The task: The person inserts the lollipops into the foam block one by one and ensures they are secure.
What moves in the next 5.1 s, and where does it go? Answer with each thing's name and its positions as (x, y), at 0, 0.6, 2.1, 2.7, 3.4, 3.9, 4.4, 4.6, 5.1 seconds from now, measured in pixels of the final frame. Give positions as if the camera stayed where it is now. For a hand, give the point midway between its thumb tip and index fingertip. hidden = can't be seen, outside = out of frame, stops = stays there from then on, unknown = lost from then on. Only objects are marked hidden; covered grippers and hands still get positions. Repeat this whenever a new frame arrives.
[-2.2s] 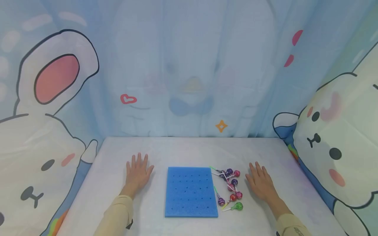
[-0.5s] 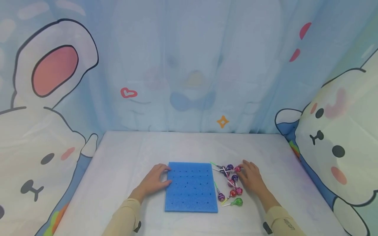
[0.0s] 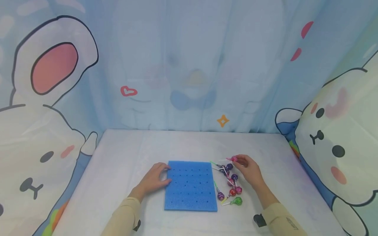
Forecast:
reddish-pink lollipop: (234, 159) (210, 155) (189, 159) (189, 161) stops
right hand: (243, 158) (219, 153) (198, 157) (197, 158) (193, 161) (197, 159) (223, 149) (235, 151) (242, 160)

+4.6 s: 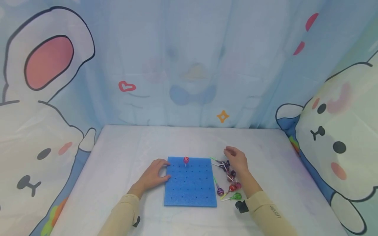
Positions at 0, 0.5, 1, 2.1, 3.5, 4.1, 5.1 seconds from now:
purple lollipop: (229, 163) (229, 163) (228, 162) (219, 149) (201, 157) stops
right hand: (235, 148) (242, 156) (239, 157) (227, 147) (210, 156) (209, 157) (240, 165)

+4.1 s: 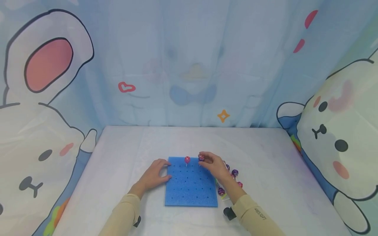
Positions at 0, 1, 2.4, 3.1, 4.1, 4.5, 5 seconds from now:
purple lollipop: (235, 173) (234, 174) (215, 153) (211, 157) stops
right hand: (210, 157) (241, 164) (223, 150) (217, 156) (217, 157) (224, 151) (237, 155)

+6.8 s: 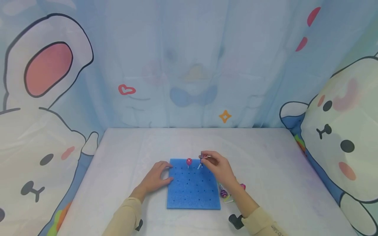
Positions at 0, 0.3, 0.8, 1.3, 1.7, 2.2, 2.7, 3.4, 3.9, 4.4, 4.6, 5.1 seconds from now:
purple lollipop: (203, 158) (194, 163) (193, 166) stops
purple lollipop with green stick: (226, 163) (226, 163) (226, 163) (226, 163) (226, 163) (226, 163) (226, 163) (226, 163) (226, 163) (231, 158) (232, 155) (222, 158)
right hand: (212, 155) (203, 162) (201, 165) (202, 166) (201, 166) (201, 166) (211, 164) (244, 154) (237, 161) (240, 156) (240, 153) (232, 155)

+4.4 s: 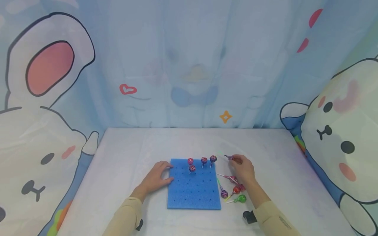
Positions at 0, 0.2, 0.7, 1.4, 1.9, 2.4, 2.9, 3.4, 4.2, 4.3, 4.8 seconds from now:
purple lollipop with green stick: (232, 158) (232, 155) (223, 158) (208, 170) (207, 172) (204, 174) stops
right hand: (240, 157) (241, 153) (232, 156) (216, 169) (215, 171) (212, 173) (213, 172) (220, 170) (250, 170) (249, 172) (249, 183)

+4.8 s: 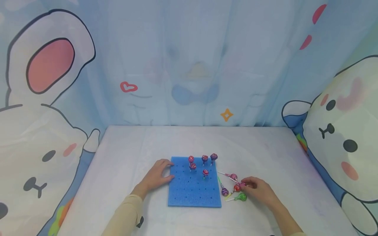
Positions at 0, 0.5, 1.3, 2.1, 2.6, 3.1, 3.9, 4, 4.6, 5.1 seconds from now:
pink lollipop with white stick: (243, 186) (243, 169) (203, 169) (193, 174) (188, 175) stops
right hand: (250, 181) (250, 165) (212, 166) (201, 172) (197, 173) (196, 172) (197, 172) (197, 172) (218, 173) (244, 171)

